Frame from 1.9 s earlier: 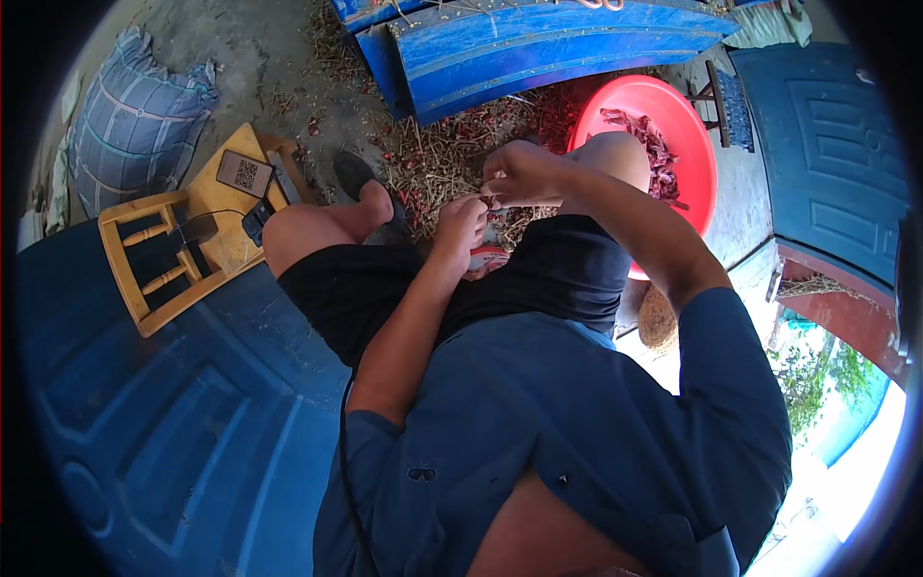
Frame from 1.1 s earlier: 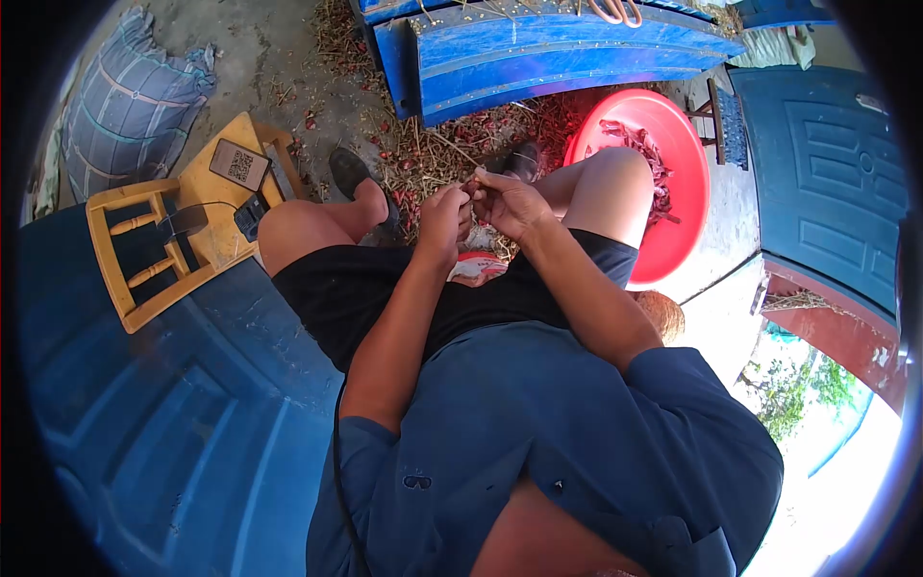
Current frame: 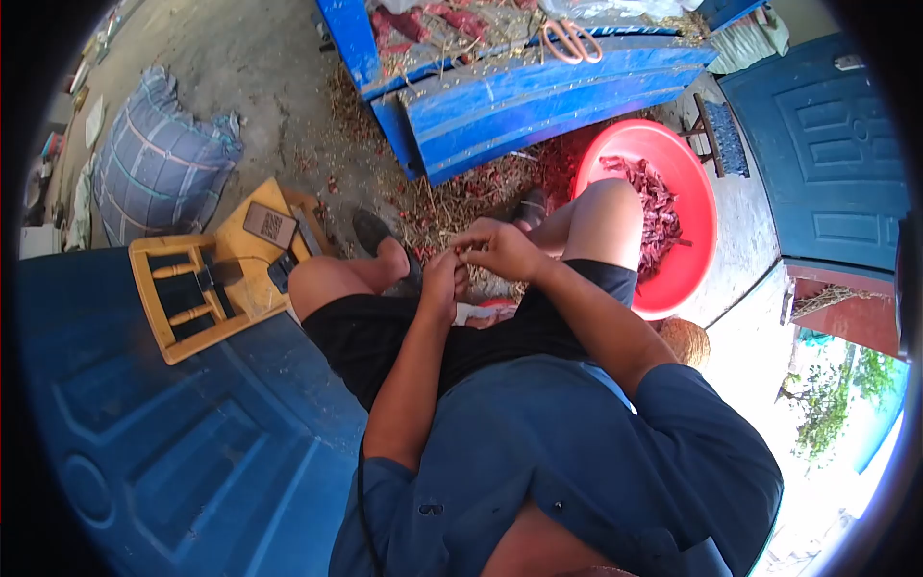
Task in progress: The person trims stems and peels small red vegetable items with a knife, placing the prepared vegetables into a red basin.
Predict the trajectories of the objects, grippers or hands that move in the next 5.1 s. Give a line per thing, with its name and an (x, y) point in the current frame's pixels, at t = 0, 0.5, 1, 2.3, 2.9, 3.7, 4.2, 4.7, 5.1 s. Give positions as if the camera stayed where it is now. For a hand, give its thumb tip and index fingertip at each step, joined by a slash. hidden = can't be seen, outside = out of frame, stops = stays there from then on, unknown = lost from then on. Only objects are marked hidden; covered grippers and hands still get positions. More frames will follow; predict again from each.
slender dark red root: hidden hidden hidden hidden (478, 21) (531, 49) (492, 279) (448, 285) (452, 271)
left hand: (459, 256)/(460, 255) (473, 267)/(482, 265) (456, 260)/(464, 259) (472, 258)/(480, 260) (450, 262)/(457, 261) (465, 273)/(472, 270) (469, 269)/(474, 271) (441, 263)/(452, 261) (446, 264)/(454, 270)
right hand: (466, 254)/(457, 236) (689, 196)/(693, 178) (474, 25)/(480, 17) (675, 172)/(685, 166) (485, 28)/(487, 18) (548, 68)/(550, 68) (508, 277)/(501, 268) (450, 295)/(448, 293) (455, 257)/(458, 259)

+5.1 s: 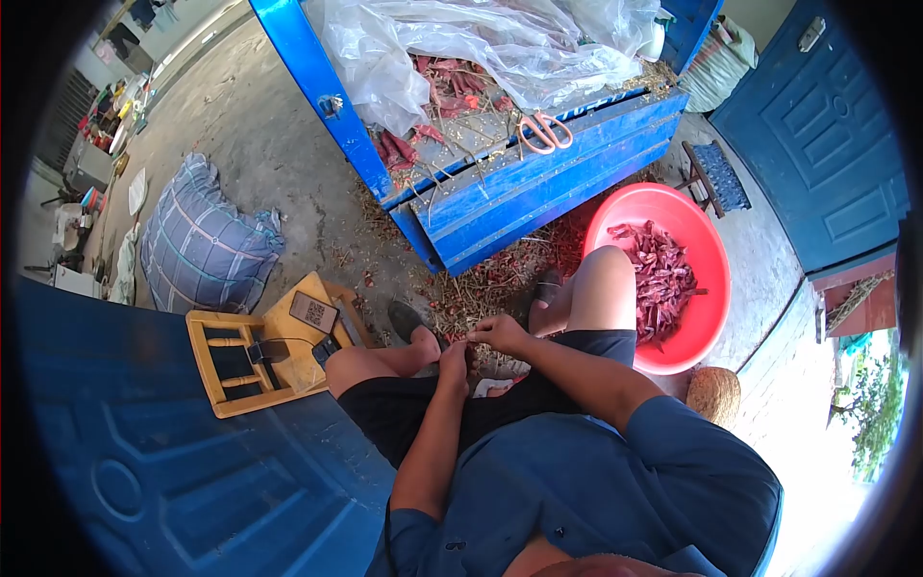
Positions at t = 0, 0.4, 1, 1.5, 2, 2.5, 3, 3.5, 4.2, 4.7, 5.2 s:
slender dark red root: (470, 348) (478, 359) (484, 357) (483, 350) (478, 355) (480, 345) (484, 343) (490, 335) (490, 318) (485, 316) (496, 325)
left hand: (465, 342)/(472, 347) (476, 352)/(480, 356) (482, 354)/(486, 350) (478, 357)/(485, 354) (473, 342)/(483, 346) (472, 330)/(482, 335) (476, 333)/(487, 336) (485, 327)/(493, 331) (483, 322)/(487, 326) (479, 321)/(482, 324) (487, 327)/(492, 325)
right hand: (471, 335)/(474, 337) (473, 349)/(475, 344) (482, 344)/(487, 348) (487, 363)/(483, 349) (482, 347)/(480, 338) (482, 327)/(483, 322) (481, 327)/(480, 331) (488, 315)/(487, 321) (490, 305)/(491, 309) (483, 300)/(490, 308) (496, 304)/(503, 310)

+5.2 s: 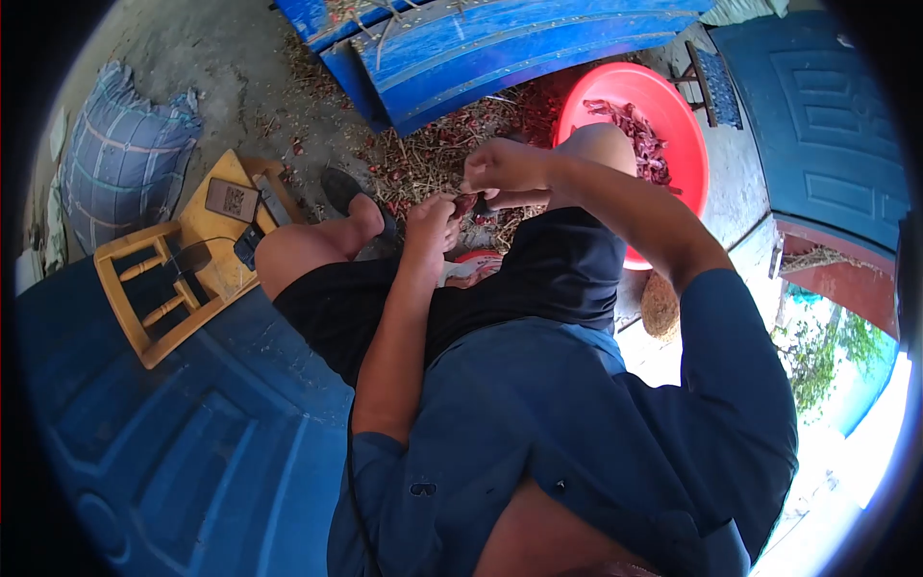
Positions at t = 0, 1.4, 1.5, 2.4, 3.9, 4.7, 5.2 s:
small knife: (456, 203) hidden hidden (440, 220) (444, 211) hidden hidden
slender dark red root: (464, 203) (441, 215) (438, 216) (448, 223) (471, 174) hidden hidden
left hand: (451, 205)/(457, 203) (437, 206)/(440, 210) (434, 208)/(436, 213) (437, 220)/(442, 216) (435, 208)/(442, 209) (445, 213)/(454, 213) (423, 225)/(431, 222)
right hand: (468, 176)/(475, 185) (440, 206)/(438, 188) (442, 211)/(437, 196) (461, 224)/(463, 218) (470, 181)/(467, 168) (696, 154)/(704, 149) outside

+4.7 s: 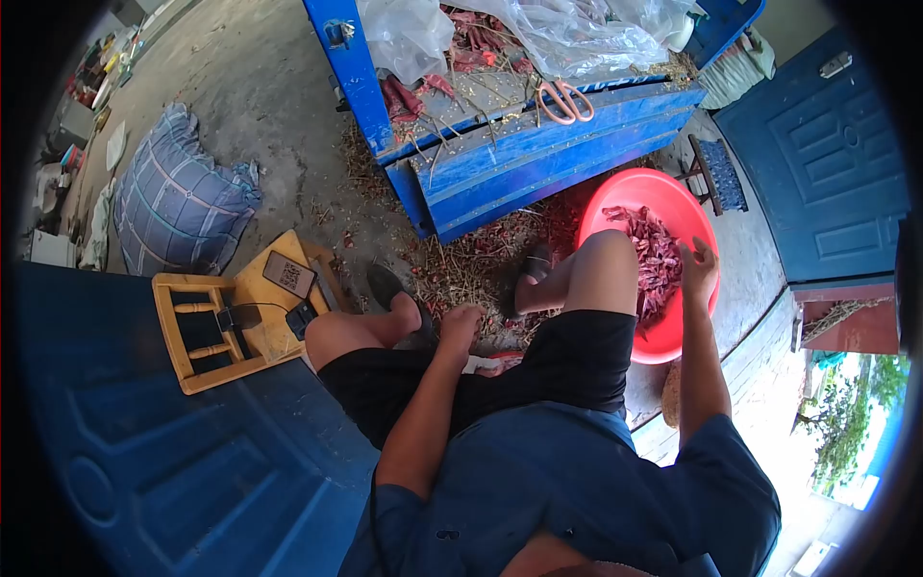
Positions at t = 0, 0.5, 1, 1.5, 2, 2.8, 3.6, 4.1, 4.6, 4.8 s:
thick tapered red root: (405, 97) (416, 102) (518, 199) (474, 358) (458, 345) (470, 325) (478, 318) (484, 298) (486, 300) (495, 290)
left hand: (478, 311)/(485, 312) (459, 320)/(466, 318) (470, 314)/(478, 313) (473, 322)/(480, 325) (456, 321)/(467, 319) (470, 316)/(475, 322) (472, 304)/(478, 309) (474, 297)/(475, 303) (487, 298)/(485, 310) (487, 298)/(490, 304)
right hand: (690, 246)/(698, 240) (415, 119)/(427, 100) (554, 200)/(539, 193) (491, 360)/(482, 352) (473, 349)/(469, 337) (481, 306)/(477, 297) (477, 292)/(476, 300) (483, 277)/(478, 283) (486, 296)/(484, 288) (485, 288)/(486, 287)

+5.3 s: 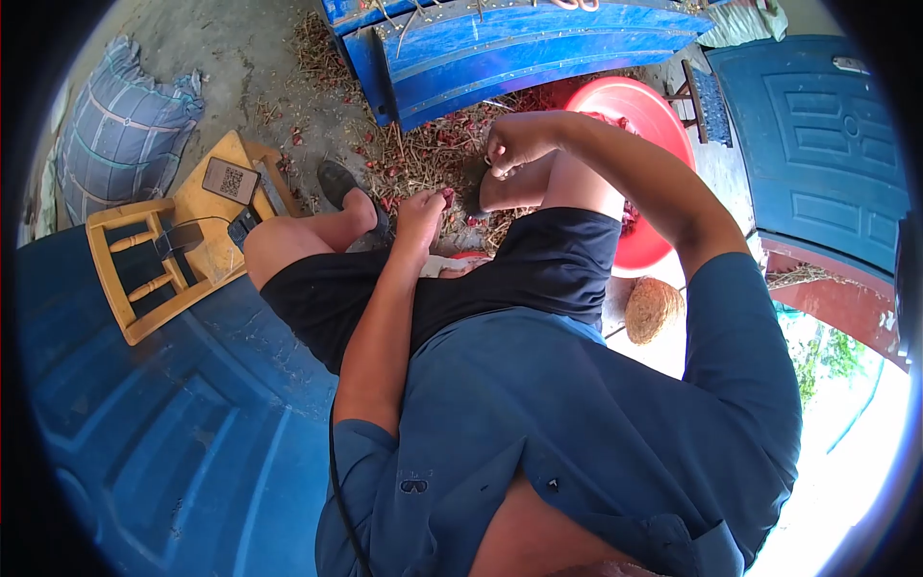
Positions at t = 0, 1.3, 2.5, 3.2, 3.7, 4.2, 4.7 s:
long curved red root: hidden hidden hidden outside outside outside (441, 258)
left hand: (445, 195)/(449, 205) (458, 206)/(457, 212) (446, 208)/(446, 214) (450, 213)/(450, 220) (464, 214)/(463, 221) (446, 207)/(447, 215) (435, 203)/(441, 208)
right hand: (500, 174)/(500, 173) (497, 24)/(497, 3) outside outside outside outside (441, 249)/(438, 241)

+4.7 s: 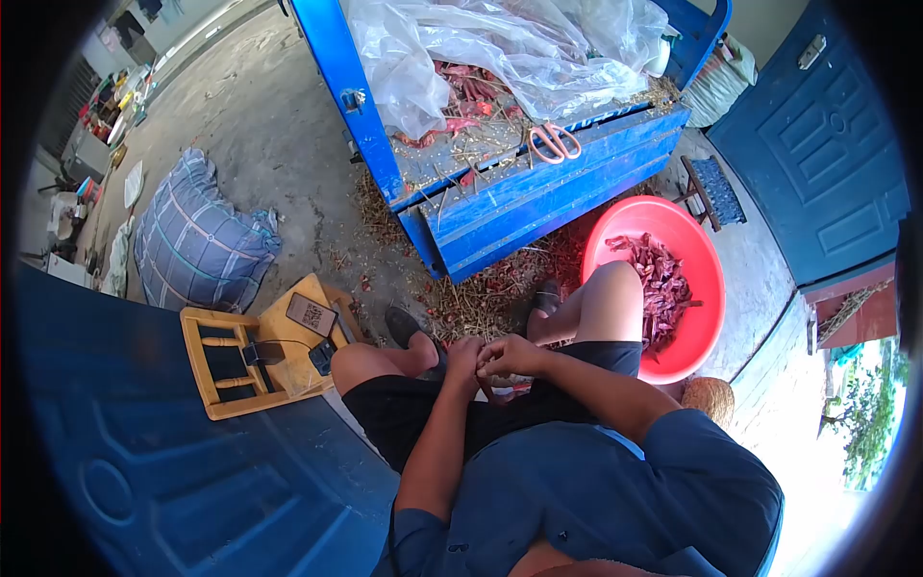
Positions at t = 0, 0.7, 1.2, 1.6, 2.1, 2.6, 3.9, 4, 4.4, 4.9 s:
long curved red root: (485, 382) (485, 360) (481, 357) (492, 345) (511, 311) (467, 336) hidden hidden hidden hidden
small curved red root: (418, 140) (418, 140) (418, 140) (418, 140) (418, 140) (418, 140) (419, 140) (428, 140) (519, 354) (472, 384)
left hand: (479, 341)/(485, 344) (480, 345)/(493, 348) (477, 342)/(490, 344) (484, 335)/(491, 341) (471, 335)/(476, 339) (465, 332)/(473, 335) (468, 340)/(474, 345) (472, 339)/(479, 344) (490, 339)/(496, 344) (462, 347)/(472, 349)
right hand: (484, 374)/(481, 369) (484, 347)/(484, 347) (483, 339)/(483, 337) (493, 322)/(488, 330) (523, 309)/(521, 306) (472, 334)/(468, 326) (423, 144)/(423, 133) (430, 145)/(431, 141) (536, 338)/(525, 336) (476, 375)/(471, 369)

